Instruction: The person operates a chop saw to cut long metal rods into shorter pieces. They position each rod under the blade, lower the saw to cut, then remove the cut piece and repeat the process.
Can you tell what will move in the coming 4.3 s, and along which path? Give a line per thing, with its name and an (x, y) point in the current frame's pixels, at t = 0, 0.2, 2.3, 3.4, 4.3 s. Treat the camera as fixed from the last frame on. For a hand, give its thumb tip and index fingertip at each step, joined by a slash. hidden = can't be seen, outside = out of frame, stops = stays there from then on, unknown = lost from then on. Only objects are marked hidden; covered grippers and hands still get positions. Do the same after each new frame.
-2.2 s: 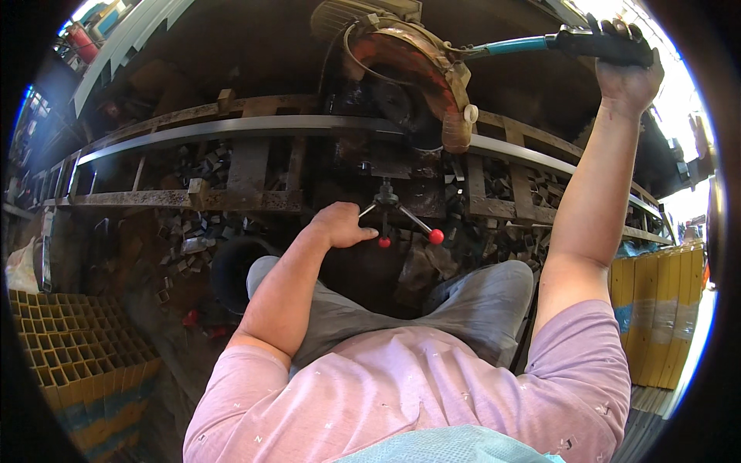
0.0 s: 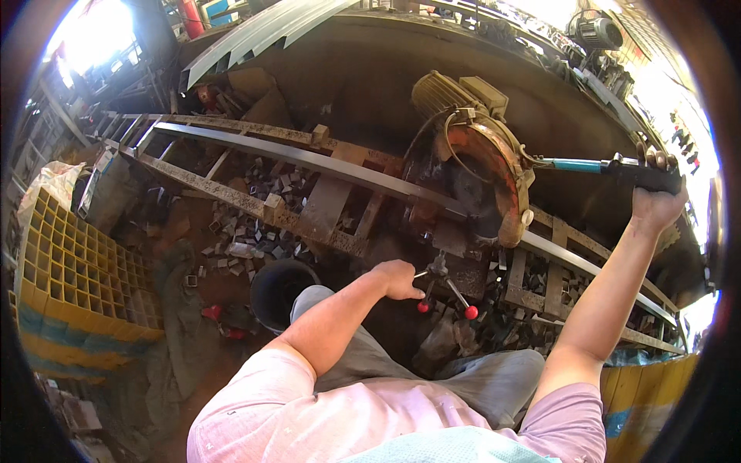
chop saw head with teal lever: (489, 156) (488, 157) (480, 106) (469, 119) (469, 119)
left hand: (422, 297)/(402, 285) (422, 296)/(403, 285) (428, 307)/(412, 291) (443, 310)/(435, 315) (417, 362)/(430, 352)
right hand: (677, 170)/(668, 156) (676, 170)/(668, 159) outside (458, 266)/(462, 270) (472, 231)/(463, 251)

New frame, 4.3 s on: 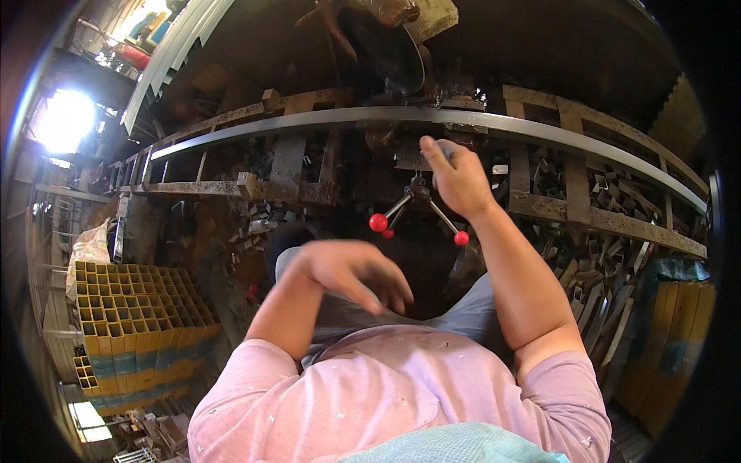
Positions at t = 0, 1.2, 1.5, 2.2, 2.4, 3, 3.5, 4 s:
shorter rectangular metal tube: (272, 123) (281, 127) (284, 137) (266, 152) (250, 161) (231, 169) (210, 177) (200, 188)
left hand: (377, 313)/(407, 295) (282, 119)/(290, 120) (282, 129)/(290, 128) (290, 140)/(307, 137) (250, 151)/(271, 143) (224, 164)/(254, 145) (203, 181)/(219, 159) (192, 193)/(203, 174)
right hand: (421, 140)/(430, 165) (435, 156)/(442, 174) (432, 160)/(447, 136) (441, 175)/(447, 143) (474, 189)/(480, 157) (507, 197)/(523, 171) (514, 172)/(523, 150) (516, 168)/(527, 146)

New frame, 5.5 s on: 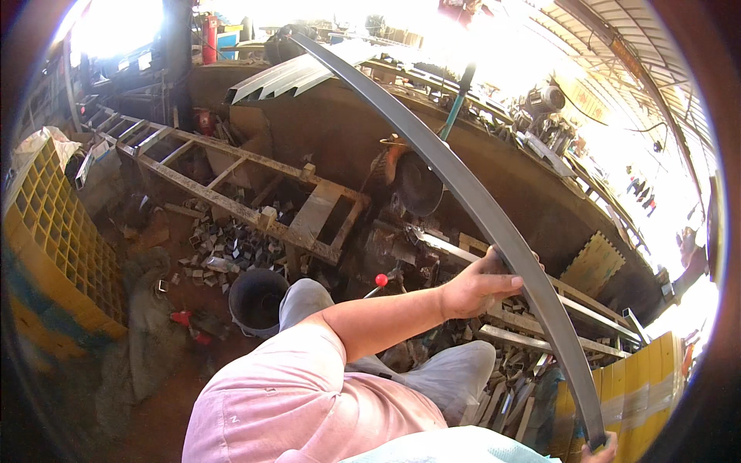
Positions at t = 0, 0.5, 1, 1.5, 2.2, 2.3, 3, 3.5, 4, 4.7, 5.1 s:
shorter rectangular metal tube: (463, 185) (454, 196) (405, 181) (377, 169) (362, 151) (354, 136) (344, 93) (347, 95) (372, 106) stops
long rectangular metal tube: (562, 301) (562, 301) (562, 301) (562, 301) (562, 301) (562, 301) (562, 301) (562, 301) (562, 301) (536, 253) (541, 257)
left hand: (519, 282)/(530, 252) (489, 259)/(490, 241) (417, 173)/(419, 180) (389, 163)/(389, 172) (365, 212)/(362, 218) (349, 192)/(347, 198) (293, 130)/(288, 134) (284, 131)/(273, 120) (301, 156)/(300, 141) (273, 286)/(265, 275) (386, 285)/(386, 269)
right hand: (586, 446)/(602, 435) outside/(566, 452) (457, 415)/(480, 399) (400, 363)/(423, 354) (347, 267)/(374, 250) (353, 285)/(375, 270) (396, 340)/(404, 337) (393, 342)/(403, 343) (463, 272)/(457, 279) (481, 264)/(478, 265) (487, 269)/(482, 270)

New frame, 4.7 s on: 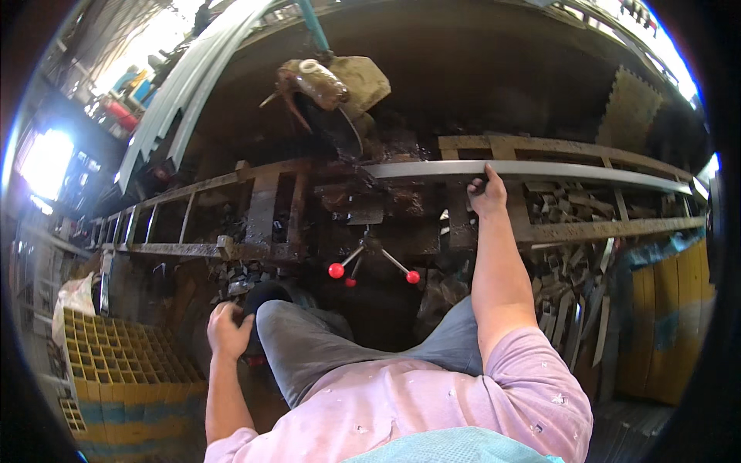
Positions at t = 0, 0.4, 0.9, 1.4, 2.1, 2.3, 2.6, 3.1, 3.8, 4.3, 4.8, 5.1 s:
long rectangular metal tube: (533, 169) (540, 179) (520, 211) (556, 214) (449, 191) (436, 170) (425, 164) (352, 173) (325, 178) (326, 179) (326, 182) (348, 184)
left hand: (249, 319)/(238, 313) (344, 275)/(333, 258) (328, 210)/(340, 191) (216, 230)/(217, 209) (256, 209)/(260, 190) (265, 191)/(270, 175) (266, 186)/(271, 177) (302, 191)/(305, 171) (293, 194)/(296, 180) (256, 193)/(257, 184) (240, 195)/(241, 189) (228, 206)/(228, 190)
right hand: (487, 164)/(484, 165) (494, 171)/(489, 173) (519, 185)/(489, 173) (546, 196)/(522, 181) (525, 173)/(513, 174) (514, 161)/(506, 167) (502, 158)/(496, 168) (500, 158)/(503, 167) (483, 161)/(487, 170) (484, 166)/(506, 161) (483, 163)/(504, 161) (464, 160)/(487, 159)

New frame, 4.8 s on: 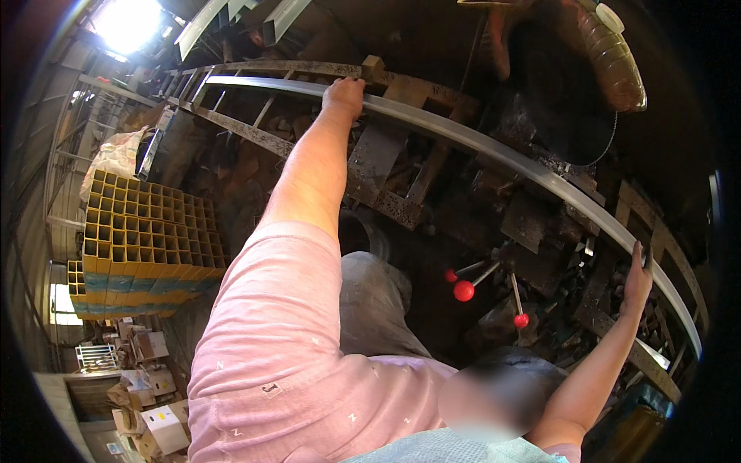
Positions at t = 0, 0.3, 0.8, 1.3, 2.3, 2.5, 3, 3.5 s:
chop saw head with teal lever: (573, 64) (573, 64) (573, 64) (573, 64) (573, 64) (573, 64) (573, 64) (559, 41)
vise handle with three red knobs: (505, 257) (505, 257) (495, 261) (487, 240) (517, 249) (515, 246) (514, 259) (509, 258)
long rectangular metal tube: (492, 148) (503, 157) (557, 173) (564, 177) (499, 142) stops
left hand: (356, 95)/(360, 88) (335, 102)/(341, 83) (505, 314)/(518, 300) (474, 345)/(490, 336) (510, 282)/(508, 259) (505, 255)/(476, 264) (501, 283)/(476, 271) (487, 305)/(470, 279)
right hand: (638, 238)/(648, 244) (629, 225)/(638, 231) (626, 215)/(638, 228) (627, 227)/(617, 234) (549, 271)/(553, 269) (506, 287)/(527, 284) (541, 268)/(558, 266) unknown

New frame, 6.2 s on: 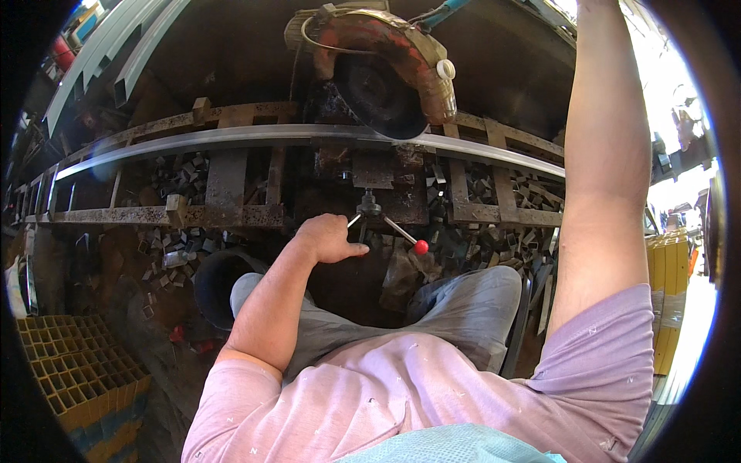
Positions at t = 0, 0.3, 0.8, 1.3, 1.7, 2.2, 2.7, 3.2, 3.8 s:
chop saw head with teal lever: hidden hidden (388, 58) (391, 63) (390, 67) (393, 72) (398, 77) (412, 78) (414, 74)

